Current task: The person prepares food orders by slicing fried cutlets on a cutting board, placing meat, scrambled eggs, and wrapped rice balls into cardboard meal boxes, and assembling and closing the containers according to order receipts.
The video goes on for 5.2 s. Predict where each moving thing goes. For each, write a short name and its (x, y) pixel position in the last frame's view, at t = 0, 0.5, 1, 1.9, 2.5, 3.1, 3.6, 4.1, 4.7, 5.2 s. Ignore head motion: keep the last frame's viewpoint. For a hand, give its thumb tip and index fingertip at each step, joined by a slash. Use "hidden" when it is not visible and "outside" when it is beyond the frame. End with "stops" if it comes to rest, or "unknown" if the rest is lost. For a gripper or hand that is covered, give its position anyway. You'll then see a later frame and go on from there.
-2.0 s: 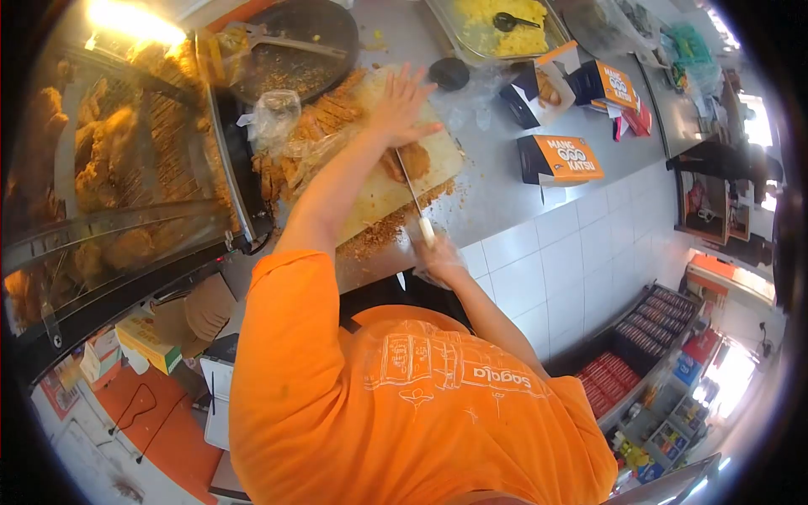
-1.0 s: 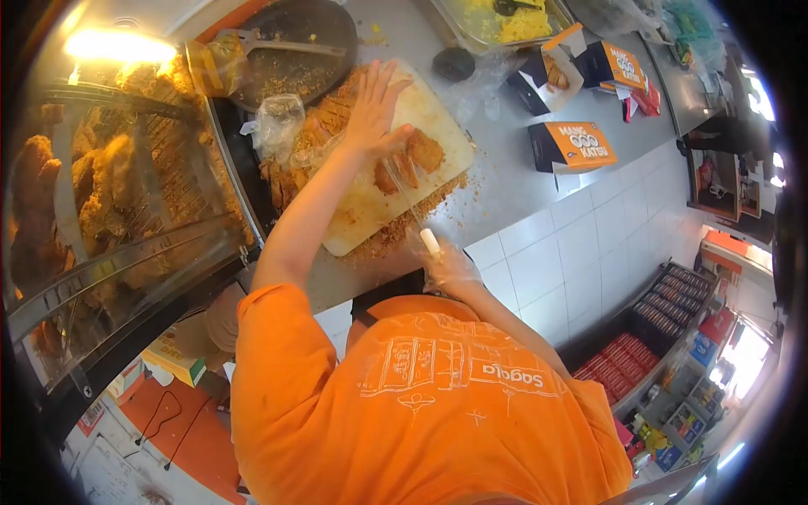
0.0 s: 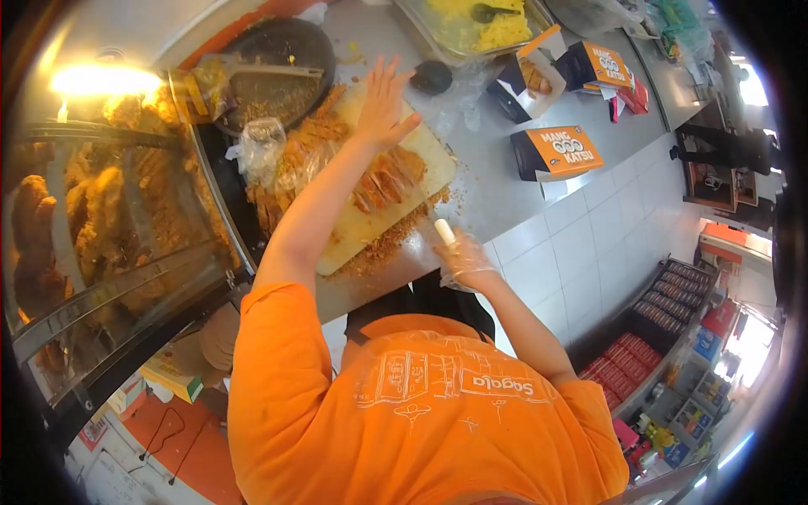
white-handled knife: (427, 205) (432, 192) (441, 152) stops
fried cutlet: (389, 181) (389, 181) (383, 187) (610, 174) hidden hidden hidden (565, 150) stops
orange Mang Katsu meal box: (555, 153) (555, 153) (555, 153) (567, 151) (575, 131) (570, 140) stops
left hand: (427, 121)/(413, 76) (412, 99)/(395, 57) (272, 269)/(300, 237) (550, 190)/(556, 182) (559, 154)/(563, 143) (556, 212)/(555, 190) (560, 210)/(559, 188) (529, 297)/(527, 296) (443, 433)/(444, 433) (405, 448)/(409, 446)
right hand: (434, 244)/(445, 235) (440, 224)/(452, 215) (369, 199)/(388, 153) (599, 191)/(596, 164) (549, 135)/(542, 123) (579, 150)/(571, 138) (575, 161)/(570, 150) (526, 264)/(526, 231) (394, 385)/(393, 378) (370, 330)/(373, 323)

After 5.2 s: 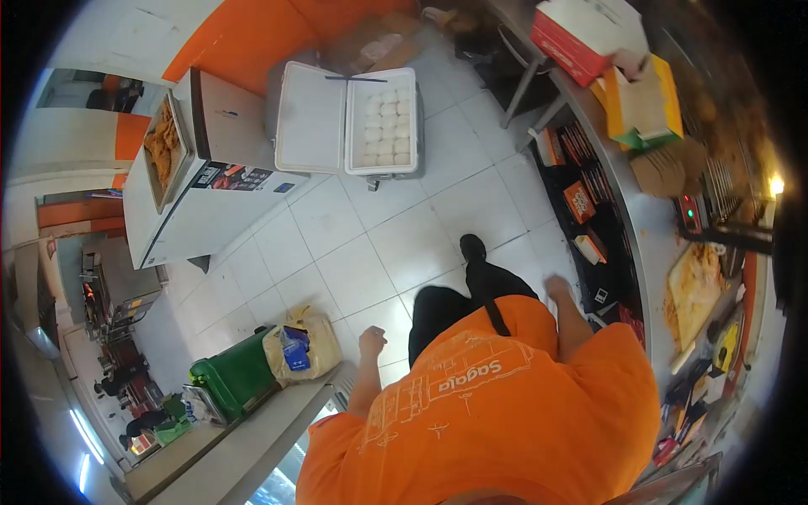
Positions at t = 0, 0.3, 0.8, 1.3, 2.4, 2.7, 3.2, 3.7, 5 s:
wrapped white rice ball: (388, 134) (388, 134) (388, 134) (391, 134) (552, 336) (617, 370) (710, 401) hidden (695, 381)
wrapped white rice ball: (403, 133) (403, 133) (403, 133) (404, 131) (561, 351) (604, 387) (664, 417) hidden hidden
left hand: (382, 328)/(383, 332) (363, 228)/(359, 236) (386, 146)/(391, 136) (396, 128)/(390, 128) (557, 344)/(562, 337) (626, 378)/(626, 372) (705, 404)/(714, 396) (696, 381)/(700, 375) (655, 428)/(663, 422)
right hand: (545, 280)/(546, 281) (454, 160)/(456, 158) (417, 249)/(425, 252) (421, 209)/(427, 215) (572, 368)/(576, 352) (618, 403)/(619, 388) (670, 423)/(676, 419) (680, 410)/(682, 399) (726, 411)/(729, 408)

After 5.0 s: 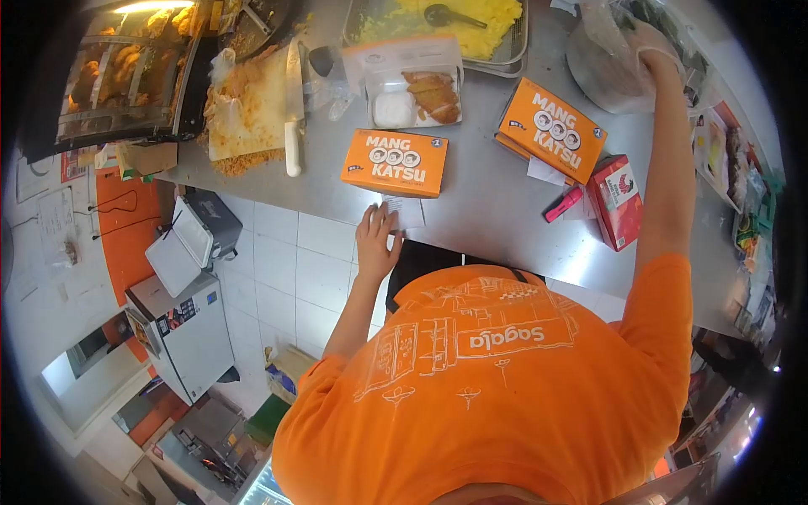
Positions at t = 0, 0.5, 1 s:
left hand: (396, 232)/(392, 215) (325, 209)/(325, 201) (292, 172)/(296, 165)
right hand: (617, 26)/(629, 20) (651, 27)/(666, 23) (657, 34)/(669, 40)

